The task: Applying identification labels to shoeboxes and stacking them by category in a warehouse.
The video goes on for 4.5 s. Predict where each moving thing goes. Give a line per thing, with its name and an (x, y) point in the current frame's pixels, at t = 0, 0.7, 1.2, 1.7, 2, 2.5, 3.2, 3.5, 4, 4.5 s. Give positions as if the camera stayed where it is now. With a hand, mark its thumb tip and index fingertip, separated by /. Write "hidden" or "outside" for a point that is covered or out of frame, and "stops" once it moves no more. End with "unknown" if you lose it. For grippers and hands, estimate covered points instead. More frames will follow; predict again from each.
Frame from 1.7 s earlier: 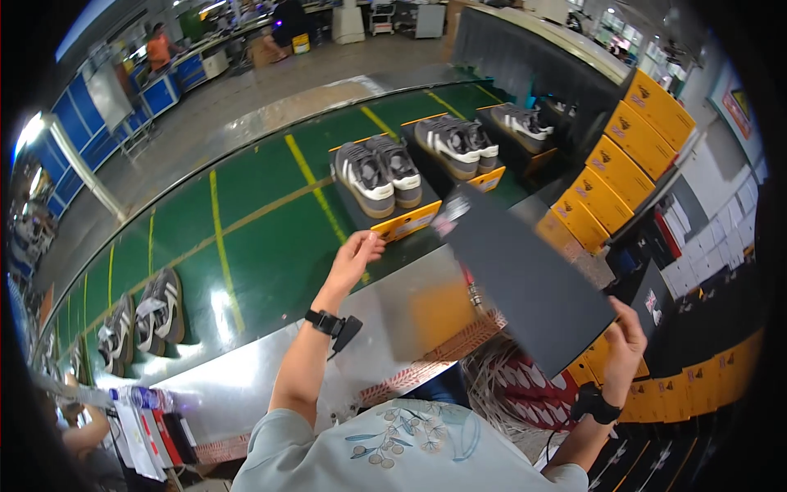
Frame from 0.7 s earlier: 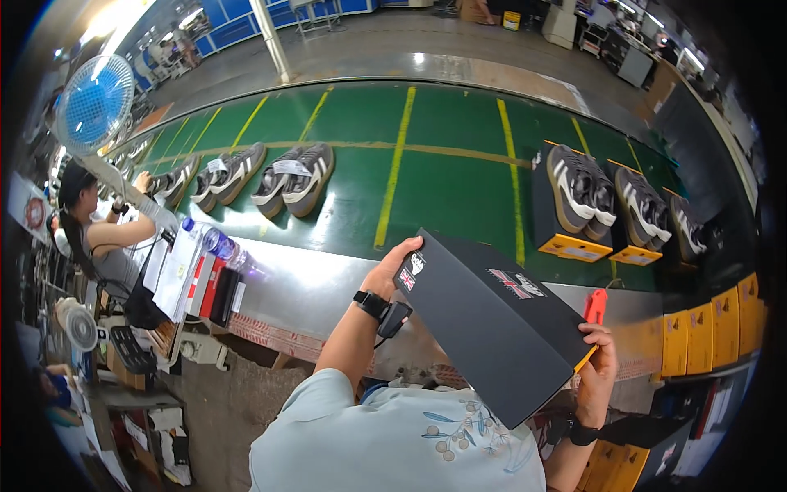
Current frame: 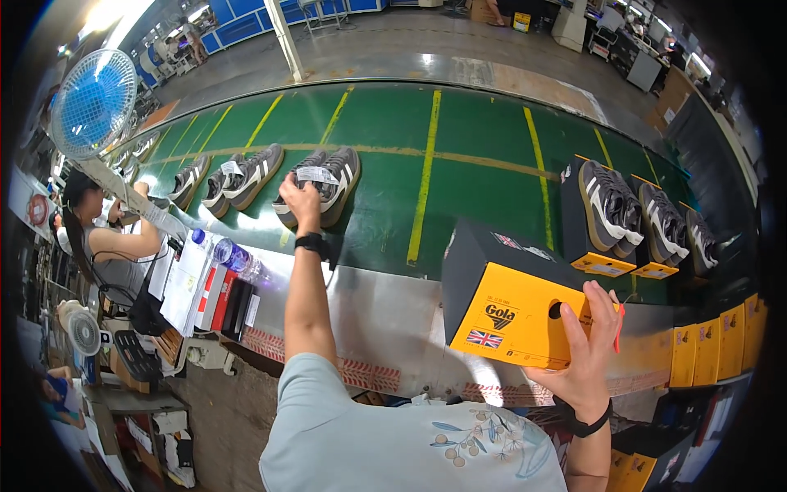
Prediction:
black and yellow shoebox: (514, 299) (513, 268) (500, 259) (499, 256) (503, 257) (512, 253) (523, 255) (532, 255) (528, 260) (524, 216)
white barcode label: (316, 175) (470, 226) (517, 268) (521, 274) (524, 275) (530, 271) (544, 272) (556, 270) (540, 279) (529, 258)
pair of grey striped sneakers: (320, 187) (320, 187) (320, 187) (320, 187) (320, 187) (320, 187) (320, 187) (320, 187) (320, 187) (347, 194)
left hand: (306, 183)/(290, 172) (409, 213)/(406, 204) (474, 246)/(464, 242) (479, 259)/(477, 250) (481, 259)/(478, 250) (485, 255)/(484, 248) (503, 242)/(498, 208) (499, 217)/(506, 201) (504, 239)/(505, 216) (357, 208)/(349, 203)
right hand: (529, 360)/(563, 307) (515, 314)/(552, 252) (538, 276)/(552, 275) unknown

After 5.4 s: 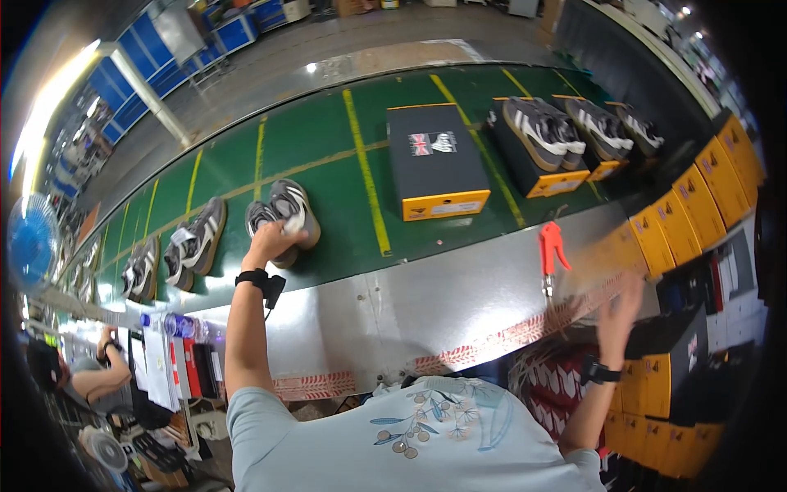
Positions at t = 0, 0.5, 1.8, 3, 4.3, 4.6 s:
black and yellow shoebox: (673, 363) (663, 364) (633, 308) (329, 281) (300, 248) (314, 249)
white barcode label: (182, 235) (182, 235) (182, 235) (182, 235) (302, 237) (326, 240)
pair of grey striped sneakers: (283, 221) (436, 133) (463, 144) stops
left hand: (305, 236)/(286, 226) (456, 175)/(436, 151) (448, 224)/(456, 223) (283, 235)/(298, 240) (285, 236)/(279, 230) (292, 235)/(287, 235)
right hand: (609, 295)/(627, 272) (657, 390)/(676, 381) (679, 376)/(685, 360) (419, 331)/(408, 265) (334, 262)/(348, 215) (357, 239)/(374, 232)

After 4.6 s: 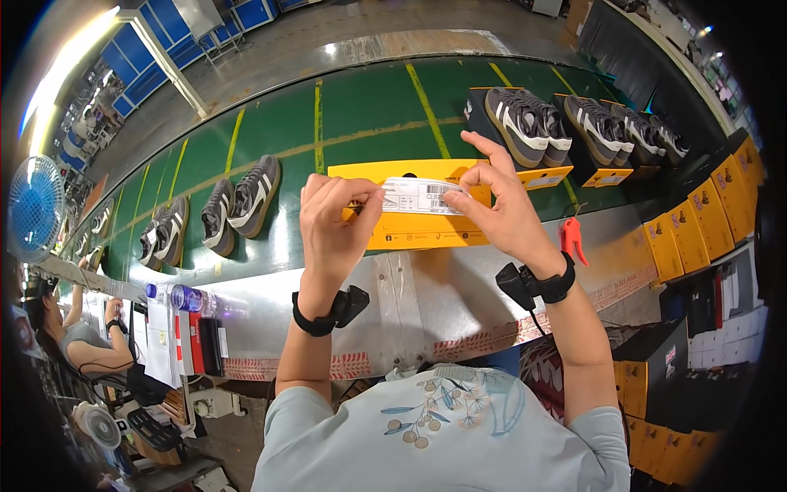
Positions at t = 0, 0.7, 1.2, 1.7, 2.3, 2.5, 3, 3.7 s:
black and yellow shoebox: (409, 204) (414, 200) (418, 193) (423, 191) (444, 189) (445, 184) (433, 163) (409, 156)
white barcode label: (421, 197) (433, 208) (435, 202) (437, 200) (471, 195) (449, 189) (447, 205) (431, 207)
pair of grey striped sneakers: (241, 204) (241, 204) (241, 204) (241, 204) (241, 204) (241, 204) (241, 204) (258, 212)
left hand: (370, 190)/(367, 189) (392, 214)/(390, 203) (391, 207)/(390, 198) (398, 199)/(392, 174) (395, 161)/(399, 146) (399, 157)/(400, 144) (410, 182)/(404, 162) (265, 229)/(258, 227)
right hand: (450, 201)/(466, 196) (468, 212)/(486, 207) (471, 204)/(486, 200) (477, 205)/(489, 197) (397, 245)/(412, 182) (441, 229)/(463, 171) (484, 214)/(497, 181) (452, 238)/(452, 204)

